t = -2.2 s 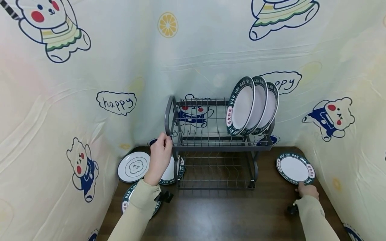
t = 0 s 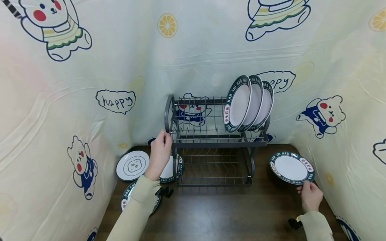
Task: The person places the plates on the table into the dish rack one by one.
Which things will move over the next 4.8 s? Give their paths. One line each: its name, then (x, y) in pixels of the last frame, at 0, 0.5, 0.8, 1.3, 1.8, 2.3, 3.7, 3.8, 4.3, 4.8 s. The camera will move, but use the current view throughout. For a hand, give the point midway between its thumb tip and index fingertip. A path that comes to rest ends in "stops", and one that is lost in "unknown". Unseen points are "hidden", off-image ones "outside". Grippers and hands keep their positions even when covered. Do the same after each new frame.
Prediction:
white plate with green lettered rim: (292, 168) (292, 165) (296, 164) (301, 162) (305, 159) (308, 156) (304, 138) (302, 137) (295, 125) (282, 110)
right hand: (299, 185) (300, 185) (304, 185) (312, 182) (320, 178) (328, 174) (334, 149) (332, 146) (327, 131) (315, 116)

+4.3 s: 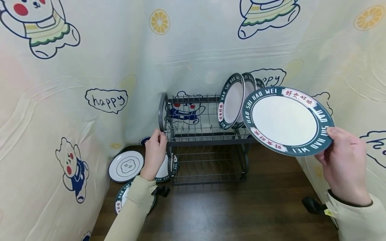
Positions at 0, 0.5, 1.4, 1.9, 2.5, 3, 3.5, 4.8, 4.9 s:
white plate with green lettered rim: (288, 121) (275, 107) (250, 91) (243, 87) (236, 89) (227, 93) (221, 99) (218, 104) (218, 104)
right hand: (318, 127) (307, 112) (276, 94) (267, 93) (254, 93) (239, 97) (229, 102) (220, 105) (220, 105)

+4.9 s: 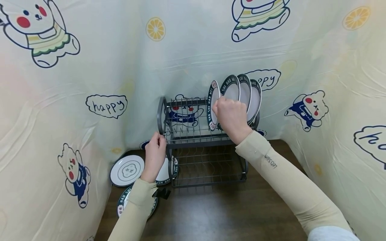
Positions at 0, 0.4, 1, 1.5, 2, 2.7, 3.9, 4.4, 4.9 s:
right hand: (216, 106) (216, 106) (218, 107) (221, 110) (223, 109) (220, 110) (245, 129) (258, 131) (256, 131)

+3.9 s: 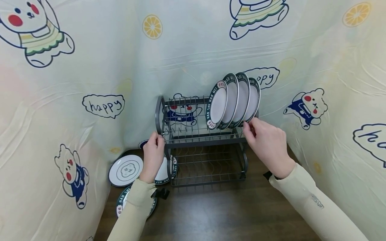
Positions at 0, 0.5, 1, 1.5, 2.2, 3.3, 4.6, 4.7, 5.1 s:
left hand: (155, 140) (156, 140) (155, 140) (155, 140) (154, 140) (147, 151) (142, 165) (142, 166) (140, 171)
right hand: (244, 128) (257, 131) (254, 130) (252, 130) stops

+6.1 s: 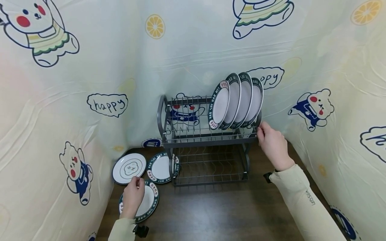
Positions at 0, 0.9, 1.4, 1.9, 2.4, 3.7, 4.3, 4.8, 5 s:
left hand: (135, 180) (125, 190) (120, 195) (115, 202) (110, 206) (113, 209) (110, 208) (106, 207) (106, 207)

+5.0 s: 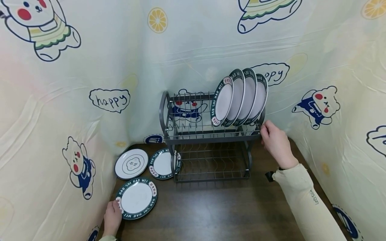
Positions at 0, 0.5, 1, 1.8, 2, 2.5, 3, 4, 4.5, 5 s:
white plate with green lettered rim: (136, 198) (139, 197) (140, 193) (137, 190) (137, 189) (138, 186) (135, 181) (133, 176) (133, 173) (132, 172)
left hand: (108, 202) (110, 201) (113, 198) (110, 195) (109, 194) (109, 190) (107, 188) (103, 181) (103, 178) (100, 175)

